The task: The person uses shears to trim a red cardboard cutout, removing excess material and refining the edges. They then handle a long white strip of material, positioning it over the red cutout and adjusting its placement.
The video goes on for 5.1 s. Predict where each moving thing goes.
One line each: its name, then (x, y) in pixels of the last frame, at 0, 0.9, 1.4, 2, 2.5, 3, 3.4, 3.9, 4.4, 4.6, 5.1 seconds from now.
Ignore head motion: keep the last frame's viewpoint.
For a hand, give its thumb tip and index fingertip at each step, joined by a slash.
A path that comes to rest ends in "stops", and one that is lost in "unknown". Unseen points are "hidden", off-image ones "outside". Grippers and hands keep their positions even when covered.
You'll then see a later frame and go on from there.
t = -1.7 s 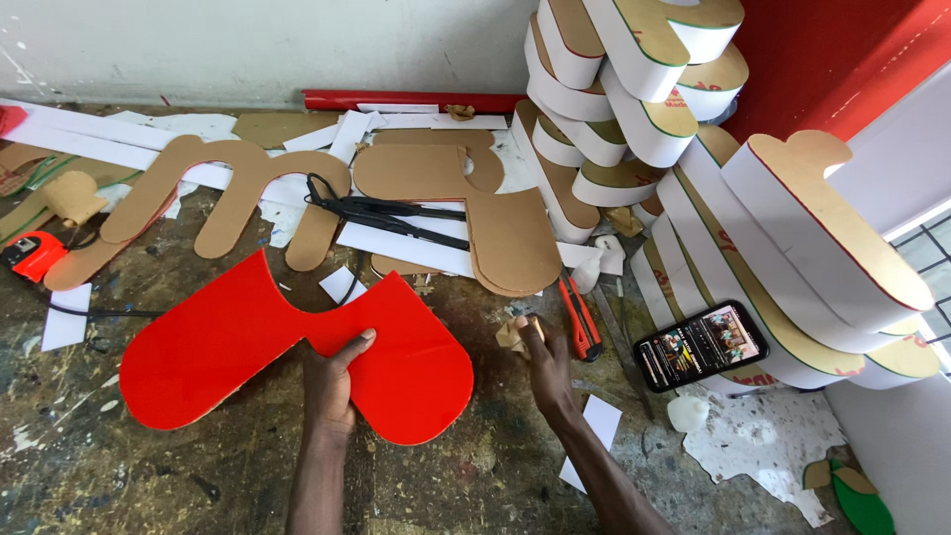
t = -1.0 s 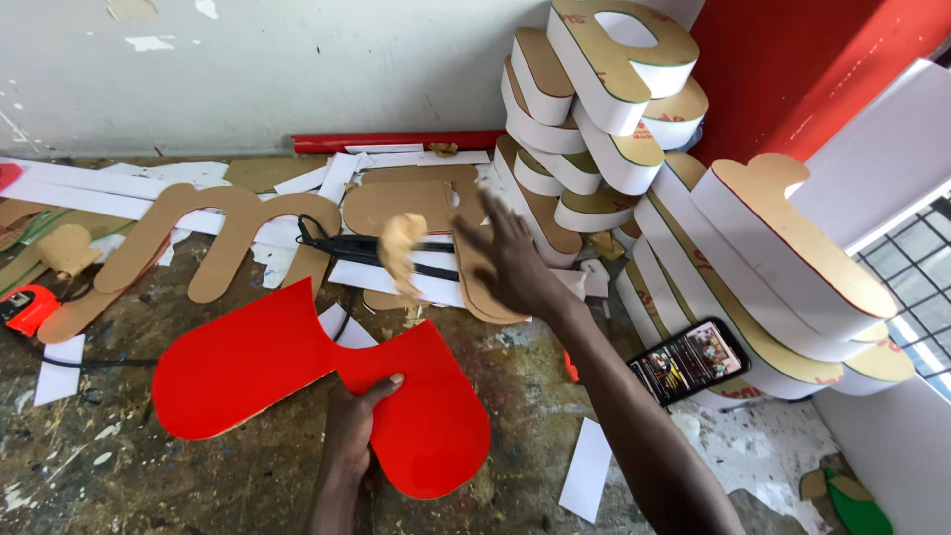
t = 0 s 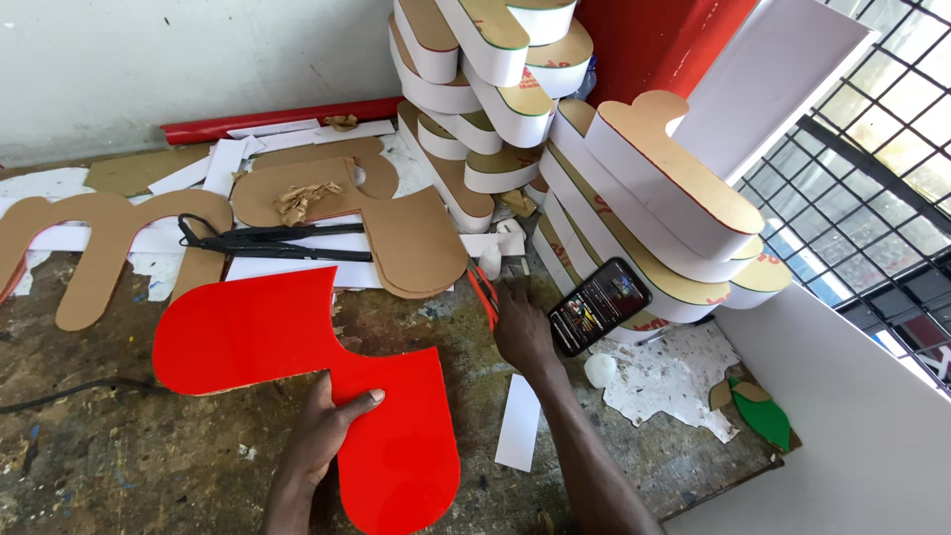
red cutout with brown paper backing: (339, 366) (332, 363) (362, 337) (337, 350) (312, 351) (295, 382) (346, 339) (344, 337) (352, 337) stops
flat metal file: hidden (526, 326) (450, 323) (370, 406) (356, 351) (292, 388) (315, 358) (287, 336) (288, 315) (266, 338) (258, 334)
left hand: (380, 388)/(377, 367) (375, 384)/(369, 375) (379, 344)/(397, 347) (317, 333)/(364, 315) (220, 375)/(308, 352) (265, 441)/(276, 445) (304, 358)/(309, 342) (307, 359)/(314, 360) (313, 363)/(319, 336) (314, 362)/(320, 363) (323, 369)/(318, 381)
right hand: (503, 317)/(498, 282) (522, 330)/(522, 281) (466, 343)/(445, 322) (383, 430)/(348, 380) (387, 396)/(381, 353) (347, 441)/(339, 390) (370, 425)/(357, 376) (347, 408)/(326, 357) (341, 375)/(332, 330) (331, 391)/(313, 344) (330, 405)/(309, 349)

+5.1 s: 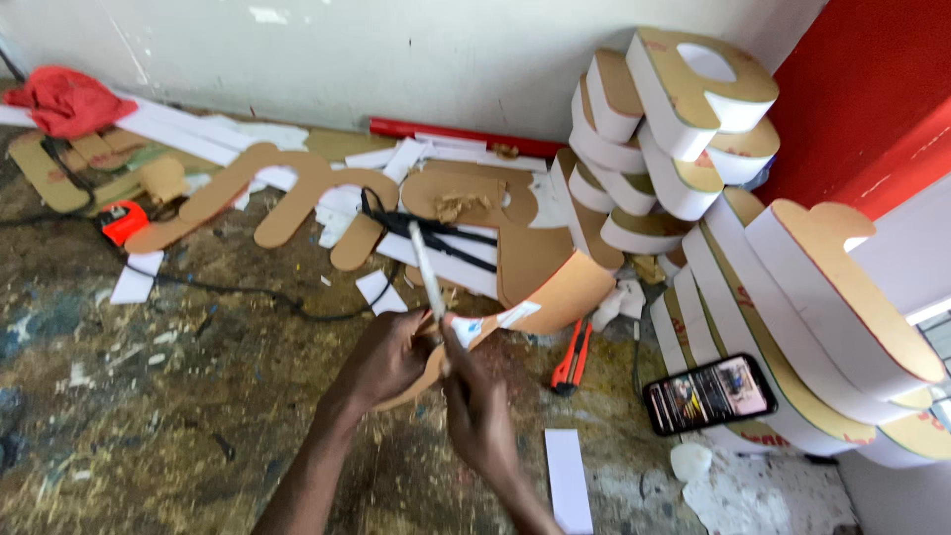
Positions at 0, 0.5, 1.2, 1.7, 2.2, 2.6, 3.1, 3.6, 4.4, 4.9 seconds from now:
red cutout with brown paper backing: (481, 327) (472, 328) (463, 304) (441, 273) (454, 270) (467, 271) (474, 267) (476, 256) (461, 266) (472, 262)
flat metal file: (431, 287) (474, 286) (502, 250) (494, 246) (505, 281) (518, 277) (524, 293) (521, 286) (505, 298) (544, 289)
left hand: (450, 340)/(441, 348) (431, 332)/(442, 333) (465, 359)/(463, 352) (461, 284)/(456, 258) (468, 273)/(460, 252) (477, 269)/(476, 294) (489, 272)/(485, 273) (488, 264)/(489, 268) (482, 297)/(486, 297) (498, 296)/(480, 321)
right hand: (447, 372)/(448, 318) (487, 322)/(489, 280) (499, 305)/(494, 289) (490, 302)/(494, 257) (500, 349)/(508, 302) (513, 327)/(522, 282) (520, 325)/(525, 282) (521, 325)/(526, 287) (499, 353)/(506, 310) (536, 335)/(548, 293)

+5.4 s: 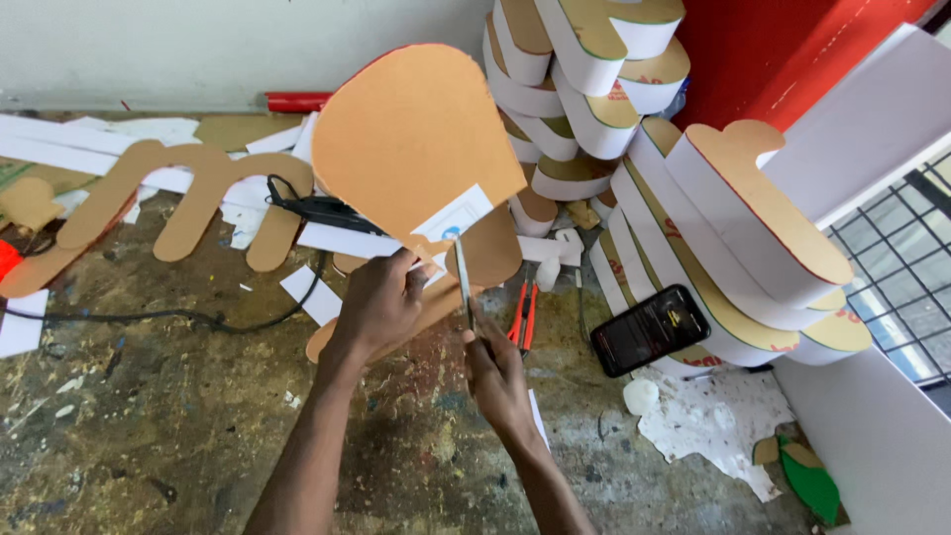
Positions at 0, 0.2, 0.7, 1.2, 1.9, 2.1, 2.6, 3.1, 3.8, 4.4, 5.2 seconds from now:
red cutout with brown paper backing: (416, 235) (394, 235) (347, 252) (351, 256) (344, 251) (344, 255) (356, 258) (362, 262) (327, 308) (343, 315) (340, 317)
flat metal file: (465, 290) (457, 283) (437, 238) (434, 263) (468, 238) (468, 230) (459, 270) (515, 230) (474, 214) (444, 237) (447, 261)
left hand: (430, 269)/(415, 288) (411, 259)/(403, 274) (390, 280)/(388, 287) (383, 296)/(405, 295) (385, 287)/(401, 275) (396, 295)/(398, 288) (392, 296)/(390, 300) (412, 298)/(402, 298) (420, 287)/(427, 250) (423, 279)/(427, 251) (431, 280)/(420, 242)
right hand: (471, 334)/(475, 298) (456, 351)/(466, 304) (437, 304)/(439, 261) (437, 319)/(442, 273) (469, 300)/(479, 252) (456, 301)/(468, 254) (467, 349)/(460, 310) (500, 296)/(500, 281) (463, 282)/(473, 237) (435, 302)/(449, 257) (462, 336)/(469, 292)

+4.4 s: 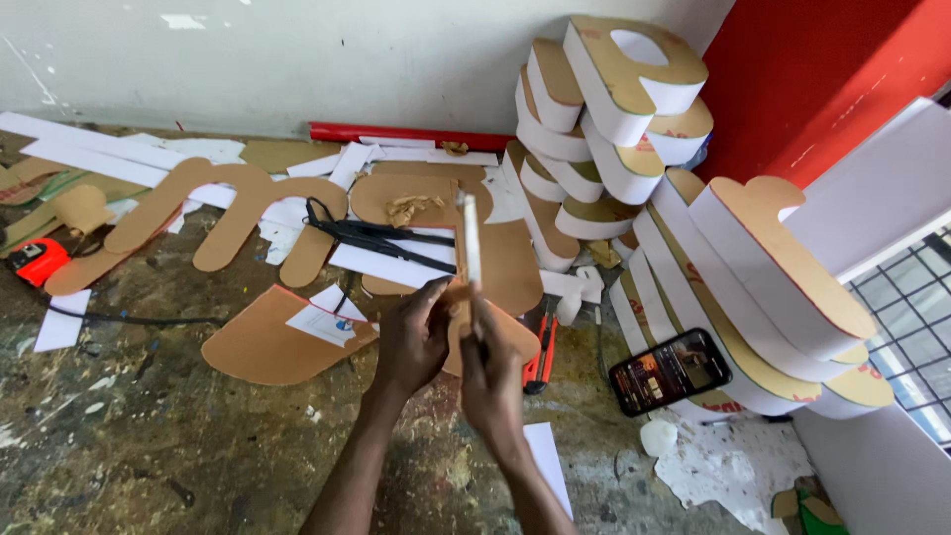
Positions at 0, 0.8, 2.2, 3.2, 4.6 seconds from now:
red cutout with brown paper backing: (371, 334) (366, 336) (403, 315) (434, 262) (514, 300)
flat metal file: (474, 265) (474, 288) (529, 285) (639, 240) (606, 224)
left hand: (449, 304)/(455, 277) (455, 304)/(447, 268) (479, 293)/(461, 270) (536, 253)/(526, 240) (517, 276)/(483, 307)
right hand: (463, 326)/(477, 283) (485, 361)/(493, 318) (529, 367)/(528, 320) (604, 311)/(657, 258) (567, 304)/(602, 255)

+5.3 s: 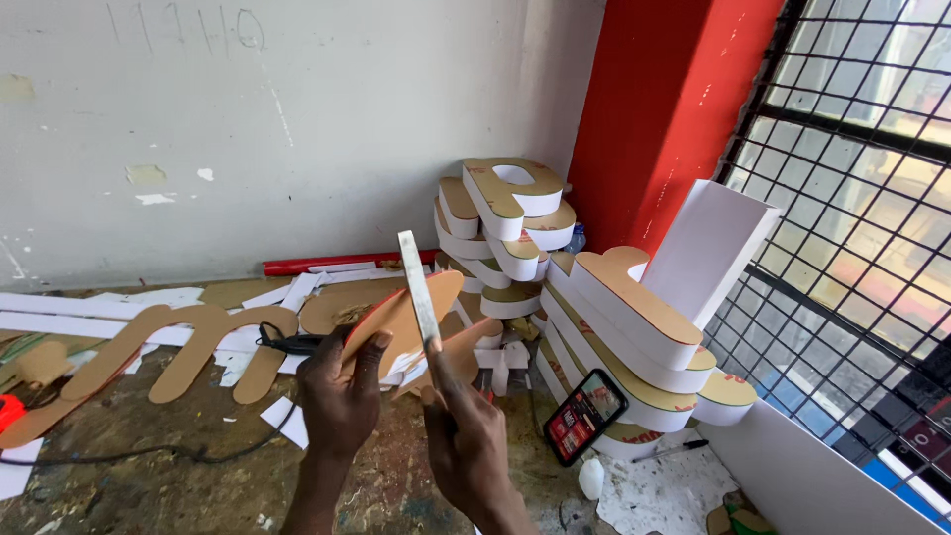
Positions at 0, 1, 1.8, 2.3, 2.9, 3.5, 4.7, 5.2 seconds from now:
red cutout with brown paper backing: (416, 342) (410, 366) (407, 373) (389, 392) (407, 370) (421, 355) (394, 395) (392, 397)
flat metal file: (423, 309) (396, 310) (357, 344) (389, 319) (414, 309) (393, 317) (367, 334) (339, 369)
left hand: (380, 337)/(379, 330) (380, 375)/(384, 381) (358, 383)/(359, 382) (359, 392)/(352, 367) (401, 395)/(402, 360) (390, 380)/(402, 372) (327, 414)/(324, 412) (322, 430)/(330, 398)
right hand: (434, 397)/(440, 343) (410, 383)/(413, 335) (391, 424)/(377, 367) (399, 399)/(405, 348) (421, 389)/(428, 342) (417, 389)/(413, 349) (376, 386)/(377, 344) (355, 441)/(355, 394)

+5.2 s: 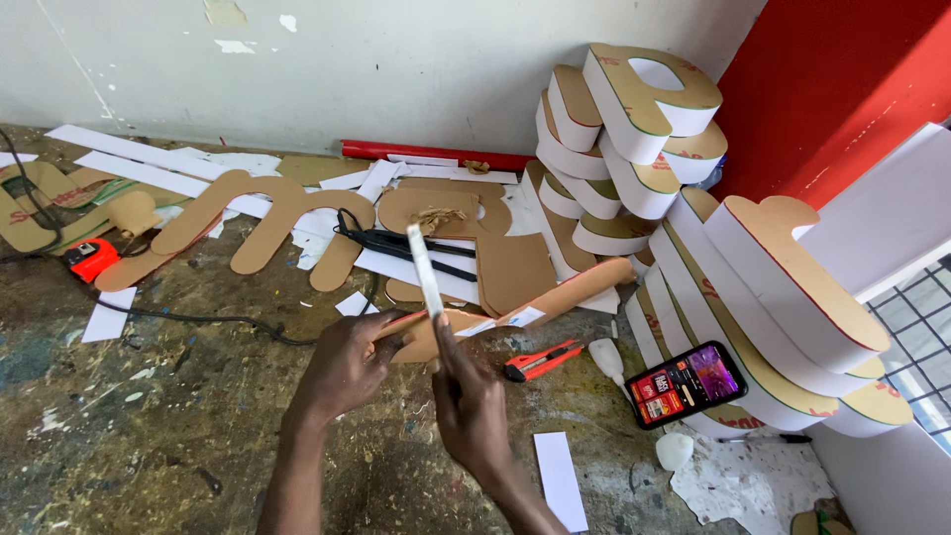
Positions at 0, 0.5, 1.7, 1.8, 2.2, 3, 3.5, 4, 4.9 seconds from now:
flat metal file: (429, 290) (428, 291) (480, 272) (476, 283) (475, 314) (465, 300) (495, 284) (460, 294) (461, 265)
left hand: (402, 347)/(413, 315) (403, 318)/(403, 312) (401, 318)/(405, 313) (403, 322)/(404, 313) (397, 315)/(411, 310) (438, 303)/(431, 273) (435, 301)/(431, 280) (419, 287)/(420, 208) (415, 299)/(412, 208)
right hand: (438, 369)/(444, 321) (428, 358)/(437, 312) (455, 351)/(452, 331) (473, 328)/(457, 334) (480, 372)/(480, 334) (454, 357)/(470, 316) (481, 318)/(495, 290) (447, 349)/(461, 309) (458, 320)/(461, 276)

